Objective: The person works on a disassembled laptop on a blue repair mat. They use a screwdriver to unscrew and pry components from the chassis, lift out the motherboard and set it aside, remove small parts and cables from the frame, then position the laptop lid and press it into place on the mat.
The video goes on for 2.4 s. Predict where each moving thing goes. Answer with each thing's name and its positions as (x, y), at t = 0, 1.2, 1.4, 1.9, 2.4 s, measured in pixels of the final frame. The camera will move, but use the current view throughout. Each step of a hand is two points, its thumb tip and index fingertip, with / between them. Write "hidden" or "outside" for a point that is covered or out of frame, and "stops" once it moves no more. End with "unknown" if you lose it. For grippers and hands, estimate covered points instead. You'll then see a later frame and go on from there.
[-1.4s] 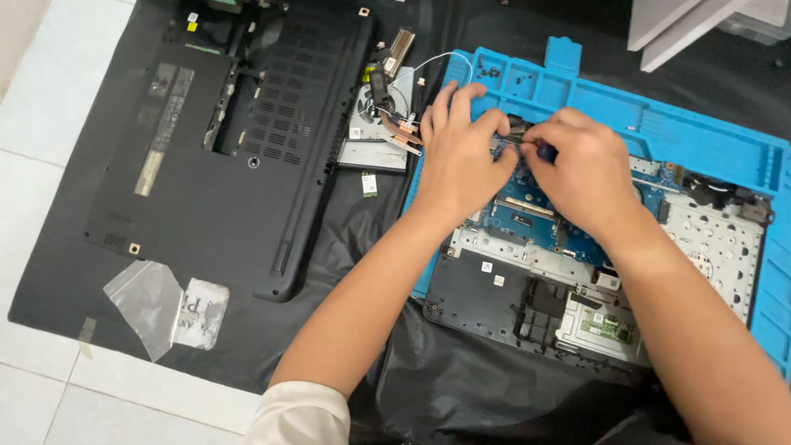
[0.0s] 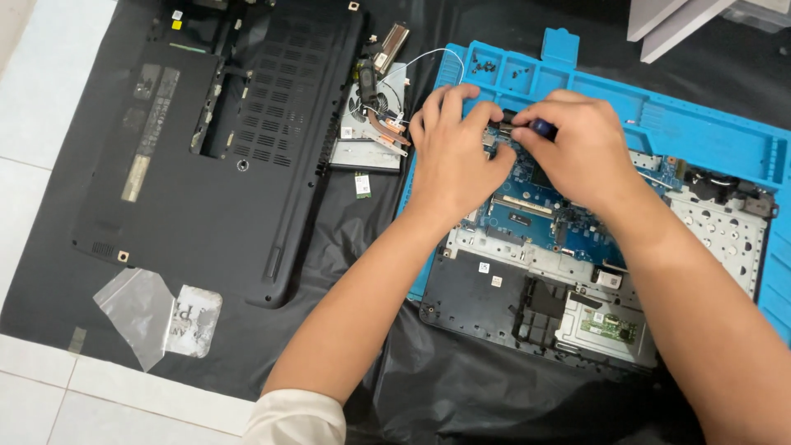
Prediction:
blue laptop motherboard: (539, 208) (566, 192) (575, 203) (582, 220) (591, 242)
blue and black screwdriver: (540, 127) (686, 227) (682, 234) (710, 230) (735, 251)
left hand: (502, 148)/(496, 121) (518, 150)/(489, 128) (523, 147)/(489, 141) (536, 158)/(497, 148) (563, 216)/(575, 140)
right hand: (516, 135)/(517, 121) (622, 240)/(664, 189) (624, 247)/(674, 197) (666, 237)/(693, 207) (691, 262)/(707, 228)

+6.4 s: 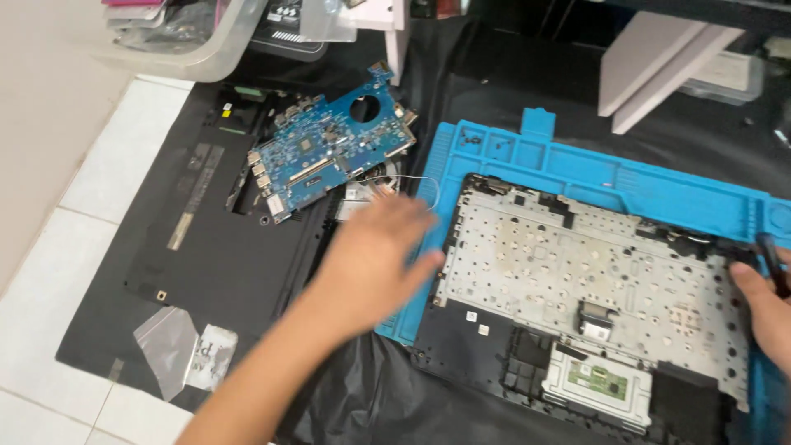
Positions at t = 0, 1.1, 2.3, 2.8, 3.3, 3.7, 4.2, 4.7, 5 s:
blue and black screwdriver: hidden (761, 277) (770, 277) (775, 287) outside outside outside outside outside
left hand: (434, 255)/(430, 217) (509, 243)/(506, 199) (509, 240)/(509, 200) (490, 224)/(484, 193) (564, 317)/(551, 255) outside (772, 435)/(760, 412) (710, 329)/(724, 279) (716, 330)/(733, 285)

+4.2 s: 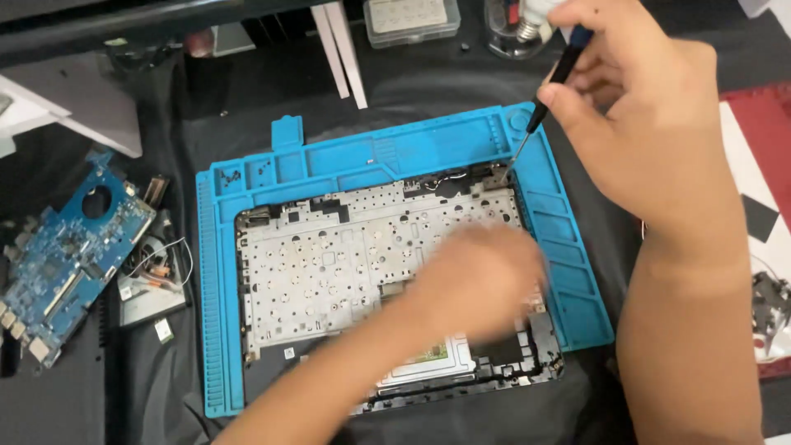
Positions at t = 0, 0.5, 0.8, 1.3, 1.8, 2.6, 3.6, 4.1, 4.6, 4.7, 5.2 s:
blue and black screwdriver: (548, 96) (548, 95) (545, 94) (541, 105) (540, 106) (503, 108) (531, 112) (525, 112) stops
left hand: (533, 301)/(523, 286) (476, 231)/(471, 182) stops
right hand: (555, 81)/(573, 40) (565, 85)/(572, 42) (567, 88)/(578, 61) (566, 89)/(570, 74) (570, 94)/(575, 77) (513, 85)/(525, 79) (561, 89)/(553, 81) (556, 89)/(547, 80) (540, 93)/(538, 76) (536, 87)/(536, 74) (548, 98)/(539, 80)

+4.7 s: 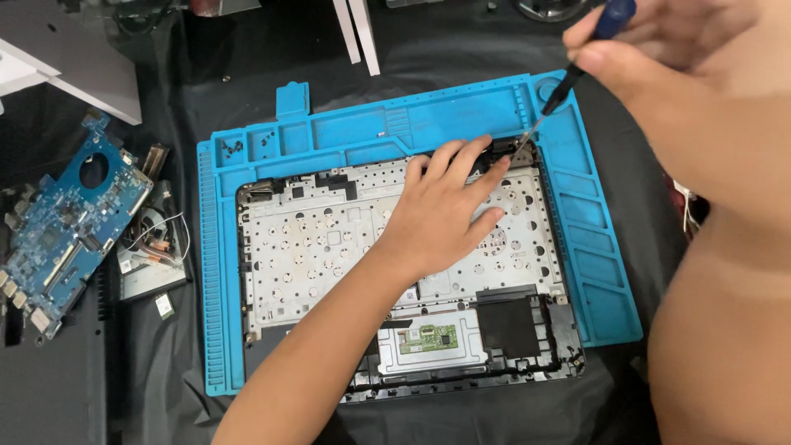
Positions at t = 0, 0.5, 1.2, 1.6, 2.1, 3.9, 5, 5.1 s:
blue and black screwdriver: (567, 84) (565, 80) (564, 78) (557, 76) (554, 75) (557, 74) (617, 55) (621, 55)
left hand: (499, 214)/(504, 164) (499, 215)/(501, 164) (499, 215)/(501, 164) (498, 215)/(501, 164) (497, 215)/(500, 165) (495, 218)/(498, 166) (487, 172)/(506, 147) (483, 165)/(503, 153)
right hand: (588, 45)/(589, 29) (601, 59)/(592, 37) (599, 60)/(598, 40) (584, 48)/(589, 22) (585, 54)/(589, 20) (573, 57)/(594, 34) (660, 30)/(650, 18) (665, 29)/(656, 17)

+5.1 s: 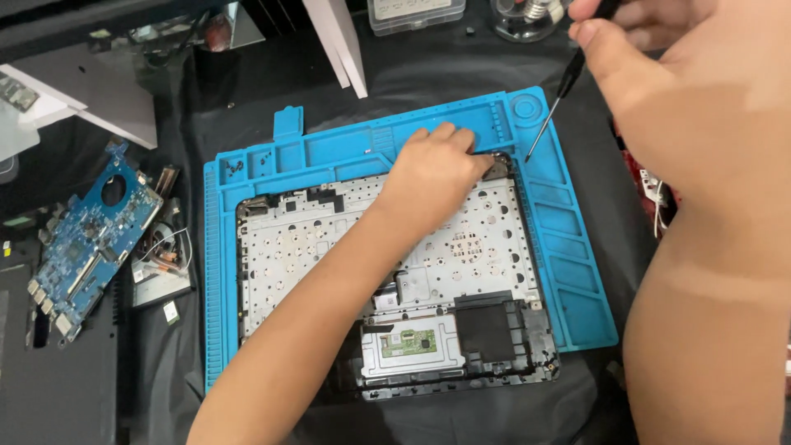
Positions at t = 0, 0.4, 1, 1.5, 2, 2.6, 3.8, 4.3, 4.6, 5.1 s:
blue and black screwdriver: (573, 69) (576, 68) (588, 76) (582, 89) (533, 82) (531, 89) hidden hidden hidden (535, 86)
left hand: (468, 175)/(487, 163) (476, 173)/(482, 170) (454, 174)/(450, 167) (334, 146)/(336, 145) (481, 253)/(471, 199) (474, 240)/(472, 192) (289, 150)/(290, 149) (283, 158)/(288, 156) (435, 263)/(418, 230) (501, 282)/(493, 200)
right hand: (612, 43)/(600, 33) (614, 45)/(599, 36) (612, 43)/(605, 49) (601, 63)/(593, 70) (555, 50)/(545, 47) (556, 64)/(547, 58) unknown

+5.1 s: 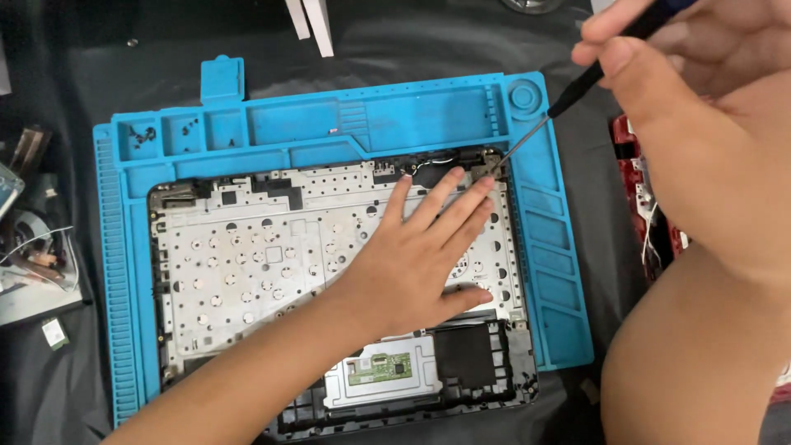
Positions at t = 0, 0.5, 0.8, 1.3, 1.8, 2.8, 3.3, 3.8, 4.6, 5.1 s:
blue and black screwdriver: (587, 82) (576, 86) (584, 102) (594, 101) (592, 107) (592, 84) (582, 84) (590, 84) (591, 84) (576, 104)
right hand: (640, 73)/(619, 72) (612, 37)/(599, 43) (627, 77)/(624, 14) (621, 73)/(615, 21) (620, 61)/(626, 51) (630, 55)/(619, 66) (642, 76)/(664, 42) (650, 82)/(638, 64) (642, 93)/(643, 59) (620, 91)/(631, 39)

